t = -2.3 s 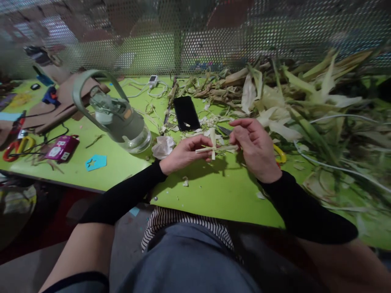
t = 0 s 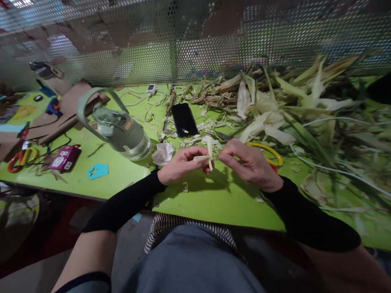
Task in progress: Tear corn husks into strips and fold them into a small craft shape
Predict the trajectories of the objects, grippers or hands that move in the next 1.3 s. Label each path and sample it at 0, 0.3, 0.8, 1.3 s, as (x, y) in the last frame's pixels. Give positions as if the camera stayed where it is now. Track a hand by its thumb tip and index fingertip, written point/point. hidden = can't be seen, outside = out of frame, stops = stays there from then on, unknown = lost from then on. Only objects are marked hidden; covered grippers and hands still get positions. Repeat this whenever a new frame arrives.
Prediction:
small folded corn husk piece: (210, 155) (209, 152) (204, 149) (205, 151)
right hand: (218, 155)/(226, 164) (241, 132)/(242, 133) (274, 113)/(276, 114) (264, 132)/(269, 132)

